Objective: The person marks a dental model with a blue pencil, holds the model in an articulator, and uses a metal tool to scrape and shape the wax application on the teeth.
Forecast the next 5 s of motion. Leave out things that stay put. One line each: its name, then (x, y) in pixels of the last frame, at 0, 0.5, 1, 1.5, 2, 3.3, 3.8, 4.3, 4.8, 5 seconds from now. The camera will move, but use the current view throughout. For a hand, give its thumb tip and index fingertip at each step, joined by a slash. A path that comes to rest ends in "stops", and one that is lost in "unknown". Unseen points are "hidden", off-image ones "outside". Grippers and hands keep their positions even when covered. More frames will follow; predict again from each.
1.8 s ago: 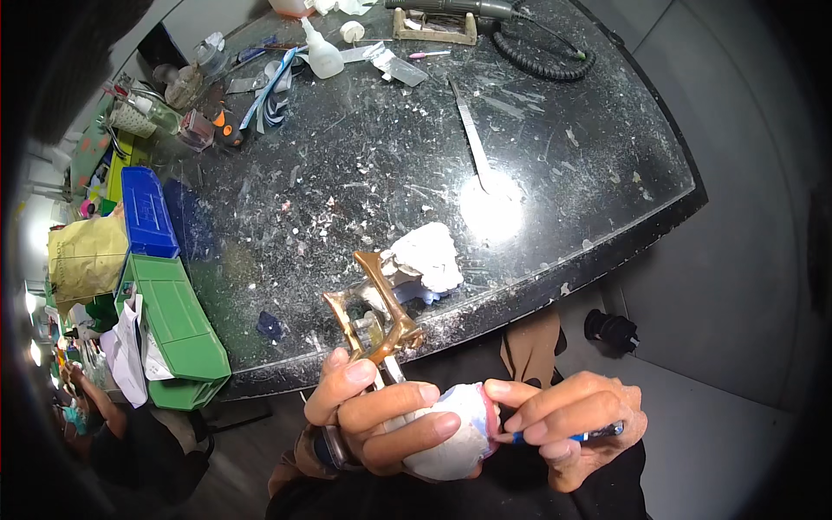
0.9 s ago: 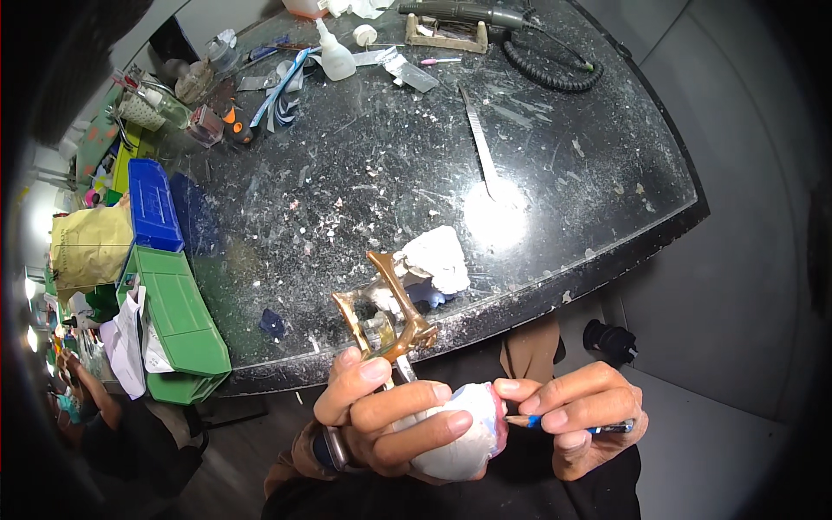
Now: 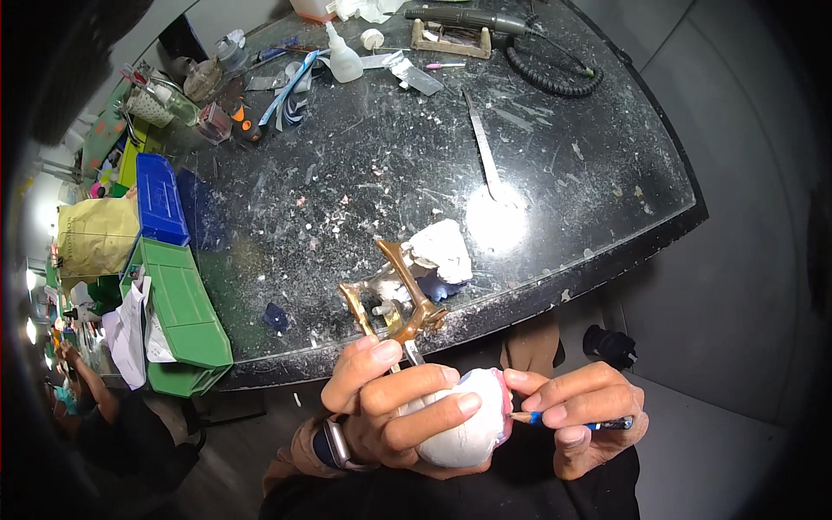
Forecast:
brass articulator with dental models: (424, 352) (425, 345) (422, 346) (323, 326) (291, 251) (334, 193) (319, 246) (317, 226) (306, 264) (324, 238)
blue pencil: (573, 421) (578, 430) (572, 437) (593, 282) hidden hidden hidden hidden hidden hidden
left hand: (504, 441)/(475, 399) (505, 434)/(469, 397) (508, 439)/(468, 391) (382, 426)/(302, 313) (215, 233)/(274, 186) (343, 235)/(297, 194) (365, 300)/(289, 245) (385, 283)/(278, 233) (363, 290)/(270, 257) (362, 283)/(290, 240)
right hand: (558, 435)/(552, 406) (581, 444)/(566, 418) (550, 450)/(548, 428) (605, 288)/(589, 259) (410, 224)/(409, 201) (430, 235)/(436, 222) (429, 333)/(411, 317) (455, 286)/(442, 263) (427, 271)/(400, 225) (416, 297)/(391, 259)

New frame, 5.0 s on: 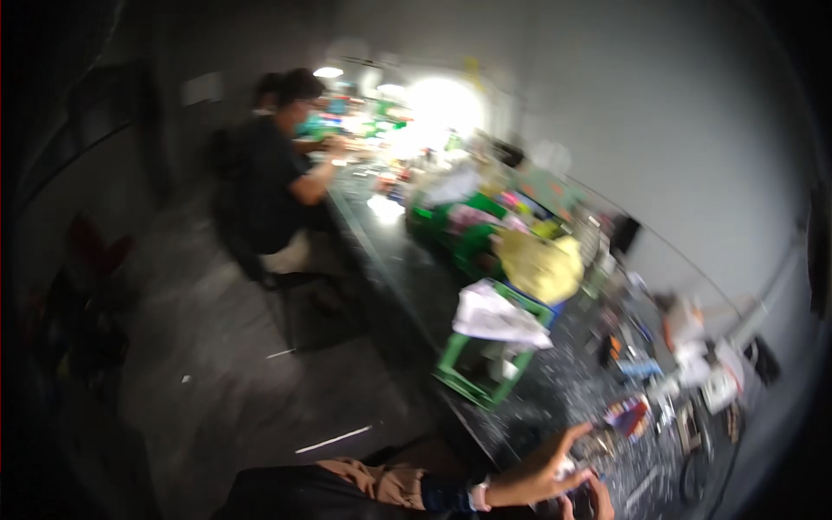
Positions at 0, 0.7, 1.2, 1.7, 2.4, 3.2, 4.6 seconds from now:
brass articulator with dental models: (599, 443) (576, 459) (579, 458) (583, 458) (578, 454) (606, 440) (576, 459)
left hand: (585, 471)/(585, 425) (557, 493)/(565, 435) (565, 492)/(572, 433) (569, 493)/(573, 436) (565, 491)/(573, 433) (575, 483)/(584, 431) (551, 517)/(565, 438)
right hand: (567, 497)/(588, 476) (549, 508)/(575, 486) (554, 507)/(578, 487) (553, 509)/(576, 487) (552, 505)/(576, 483) (558, 502)/(579, 478) (545, 508)/(571, 485)

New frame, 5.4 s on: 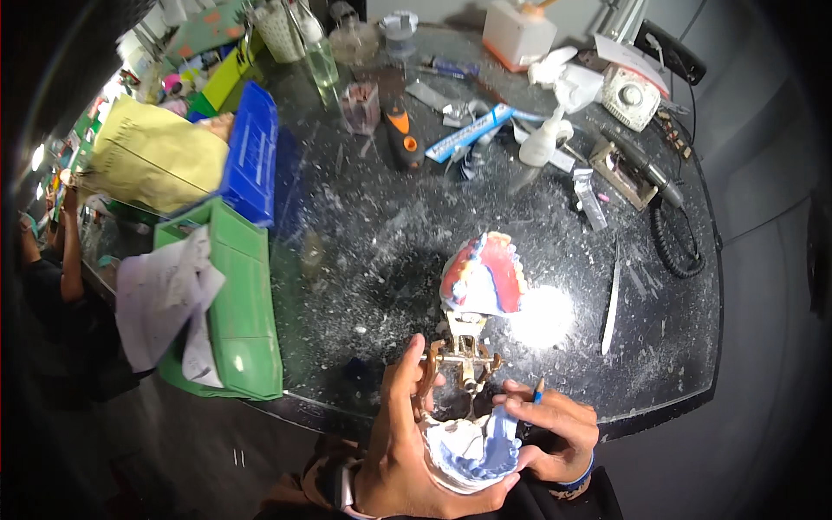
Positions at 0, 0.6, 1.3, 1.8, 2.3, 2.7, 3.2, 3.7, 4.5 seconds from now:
brass articulator with dental models: (468, 361) (453, 368) (469, 405) (465, 407) (457, 406) (421, 412) stops
blue pencil: (537, 396) (586, 397) (559, 386) (547, 392) (547, 393) (544, 418) (533, 418) (537, 417) (546, 410)
left hand: (514, 473)/(415, 341) (474, 479)/(428, 355) (483, 488)/(449, 476) (459, 484)/(434, 473) (437, 476)/(422, 475) (362, 466)/(353, 467) (385, 470)/(373, 467) (368, 474)/(356, 471) (369, 466)/(361, 467)
right hand: (496, 463)/(506, 403) (507, 470)/(573, 381) (547, 384)/(545, 371) (537, 387)/(535, 377) (545, 389)/(538, 379) (527, 419)/(532, 400) (517, 421)/(523, 401) (519, 421)/(527, 399) (544, 407)/(537, 395)

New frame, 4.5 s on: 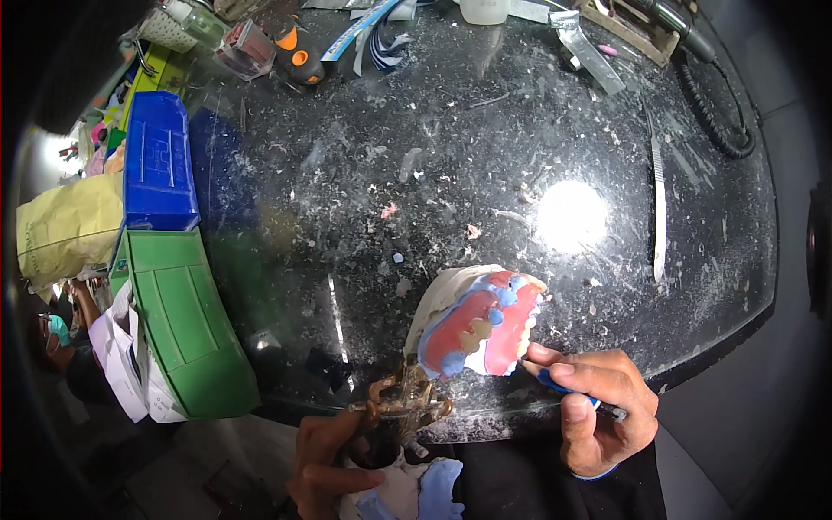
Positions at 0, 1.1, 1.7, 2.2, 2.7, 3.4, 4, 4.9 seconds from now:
brass articulator with dental models: (420, 395) (447, 414) (456, 412) (453, 416) (452, 409) (445, 410) (403, 391) (438, 277)
blue pencil: (572, 391) (567, 406) (588, 409) (590, 412) (589, 408) (585, 410) (627, 382) hidden
left hand: (371, 466)/(363, 469) (456, 519)/(431, 498) (456, 506)/(457, 505) (456, 510)/(458, 508) (448, 512)/(458, 503) (462, 517)/(442, 505) (434, 462)/(373, 433) (510, 402)/(499, 322)
right hand: (568, 389)/(558, 368) (536, 407)/(545, 383) (544, 399)/(546, 383) (546, 402)/(548, 385) (546, 396)/(545, 382) (543, 395)/(543, 384) (623, 418)/(610, 357) (522, 362)/(604, 256)

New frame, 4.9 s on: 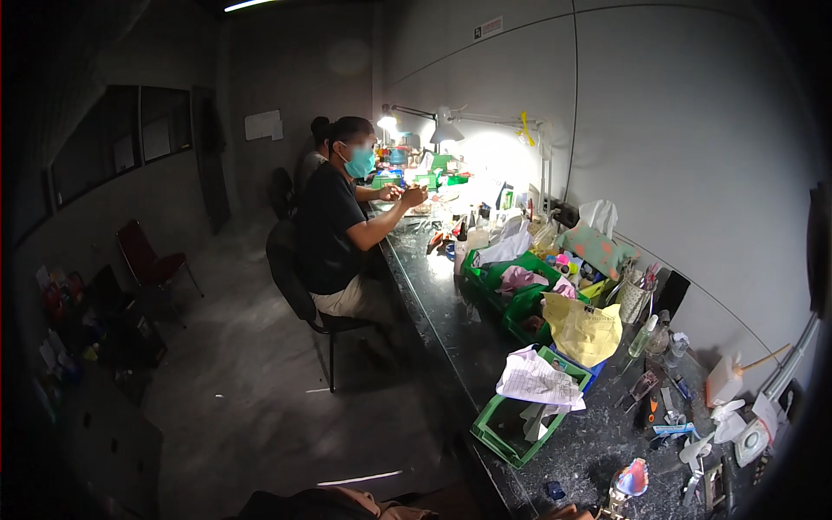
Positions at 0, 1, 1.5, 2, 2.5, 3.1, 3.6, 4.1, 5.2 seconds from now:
brass articulator with dental models: (621, 498) outside outside outside outside outside outside outside outside
left hand: outside (604, 516)/(620, 459) outside/(603, 482) outside/(586, 497) outside/(587, 499) outside/(586, 503) outside/(572, 519) outside/(576, 518) outside/(573, 517)

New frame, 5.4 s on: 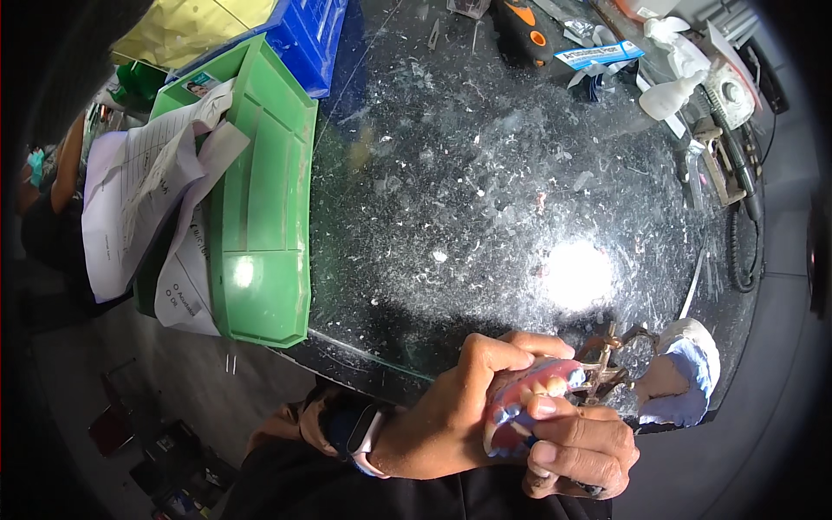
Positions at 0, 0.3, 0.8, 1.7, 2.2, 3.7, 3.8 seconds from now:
blue pencil: (559, 464) (554, 463) (561, 450) (554, 439) (605, 487) (543, 495) (543, 495)
left hand: (551, 435)/(521, 368) (551, 441)/(520, 367) (542, 447)/(517, 364) (539, 444)/(510, 363) (536, 439)/(519, 363) (532, 424)/(510, 407) (534, 423)/(509, 407)
right hand: (514, 455)/(544, 448) (510, 452)/(536, 448) (526, 446)/(540, 440) (521, 439)/(537, 429) (596, 513)/(613, 492) (491, 478)/(511, 468) (491, 478)/(510, 468)

